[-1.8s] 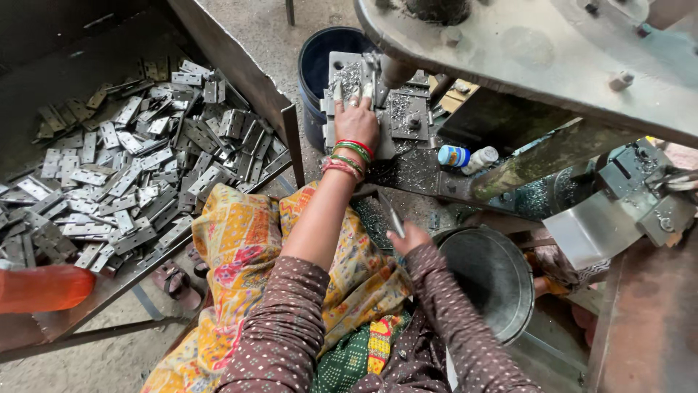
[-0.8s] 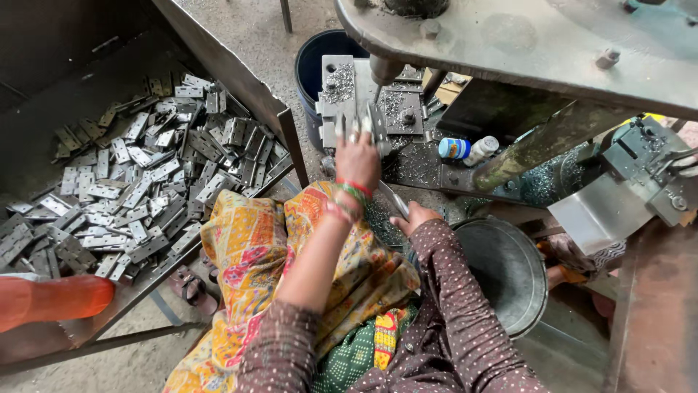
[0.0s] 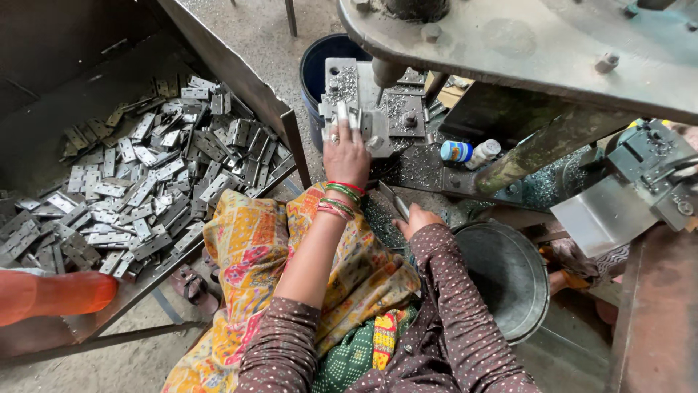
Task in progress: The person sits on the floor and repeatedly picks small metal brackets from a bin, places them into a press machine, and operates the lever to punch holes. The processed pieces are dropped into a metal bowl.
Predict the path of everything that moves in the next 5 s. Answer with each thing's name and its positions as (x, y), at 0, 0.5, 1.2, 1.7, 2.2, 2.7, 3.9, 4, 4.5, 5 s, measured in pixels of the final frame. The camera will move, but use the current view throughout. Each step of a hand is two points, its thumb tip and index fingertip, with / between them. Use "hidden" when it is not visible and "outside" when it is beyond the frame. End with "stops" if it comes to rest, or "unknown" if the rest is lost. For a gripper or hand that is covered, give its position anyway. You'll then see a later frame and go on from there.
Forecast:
metal press lever handle: (398, 204) (403, 206) (396, 220) (398, 223) (400, 220) (415, 205) (413, 209) (411, 209) (404, 205) (401, 216)
small metal hinge bracket: (354, 121) (372, 119) (370, 111) (370, 99) (369, 93) hidden (364, 86) stops
small metal hinge bracket: hidden hidden hidden hidden hidden hidden (330, 119) (357, 128) (369, 117) (370, 108)
left hand: (363, 146)/(356, 126) (374, 137)/(373, 137) (373, 135)/(372, 137) (373, 125)/(372, 127) (369, 120)/(369, 123) (311, 157)/(313, 146) (324, 144)/(315, 126) (357, 138)/(340, 119) (377, 139)/(375, 137) (374, 136)/(373, 137)
right hand: (394, 222)/(415, 216) (397, 223)/(417, 218) (392, 232)/(404, 230) (393, 230)/(408, 227) (393, 232)/(409, 227) (405, 221)/(424, 218) (405, 223)/(426, 219) (402, 224)/(423, 219) (396, 224)/(420, 216) (396, 236)/(413, 228)

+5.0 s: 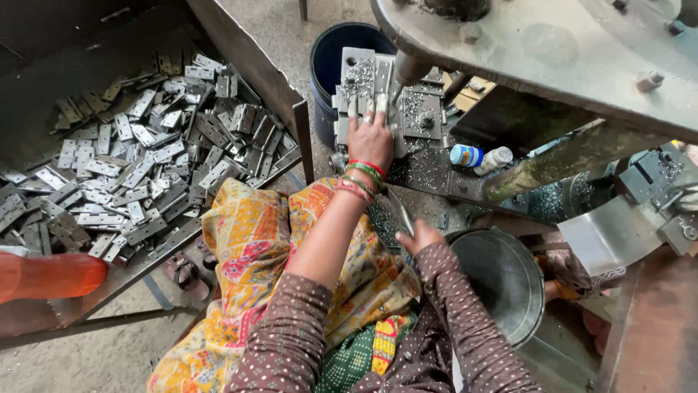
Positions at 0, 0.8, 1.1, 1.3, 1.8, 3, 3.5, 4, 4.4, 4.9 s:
metal press lever handle: (404, 216) (402, 224) (403, 212) (400, 222) (403, 207) (405, 210) (405, 209) (406, 211) (402, 222) (429, 202)
small metal hinge bracket: (383, 104) (384, 90) (384, 90) (383, 89) (386, 133) (384, 115) (383, 102) (384, 97) (385, 92) (385, 84)
left hand: (384, 133)/(383, 133) (382, 120)/(381, 120) (381, 117)/(380, 118) (380, 117)/(380, 117) (385, 160)/(382, 153) (384, 135)/(382, 132) (382, 127)/(381, 129) (383, 126)/(382, 129) (384, 129)/(383, 133) (182, 182)/(179, 174)
right hand: (397, 236)/(415, 229) (397, 236)/(410, 237) (398, 230)/(416, 228) (393, 231)/(409, 231) (396, 226)/(417, 221) (396, 227)/(417, 224) (398, 231)/(418, 226) (397, 230)/(416, 227) (393, 232)/(410, 228) (420, 220)/(440, 224)

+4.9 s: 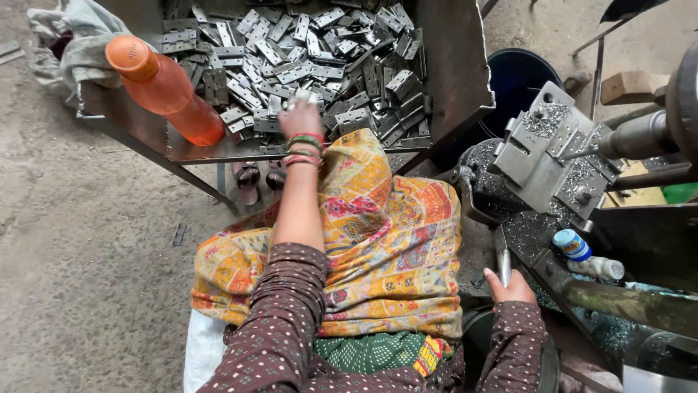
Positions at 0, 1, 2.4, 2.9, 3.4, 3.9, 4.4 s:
metal press lever handle: (504, 262) (502, 263) (506, 267) (500, 265) (478, 256) (482, 248) (459, 258)
small metal hinge bracket: hidden hidden hidden (355, 102) (470, 107) (518, 176) (528, 158)
left hand: (315, 104)/(316, 96) (310, 121)/(312, 111) (342, 117)/(349, 106) (349, 116)/(354, 109) (459, 119)/(465, 106) (503, 201)/(504, 191) (516, 181)/(514, 177)
right hand: (486, 271)/(500, 286) (486, 271)/(496, 286) (488, 275)/(499, 287) (482, 272)/(494, 286) (463, 265)/(480, 274) (461, 259)/(485, 267) (447, 267)/(461, 272)

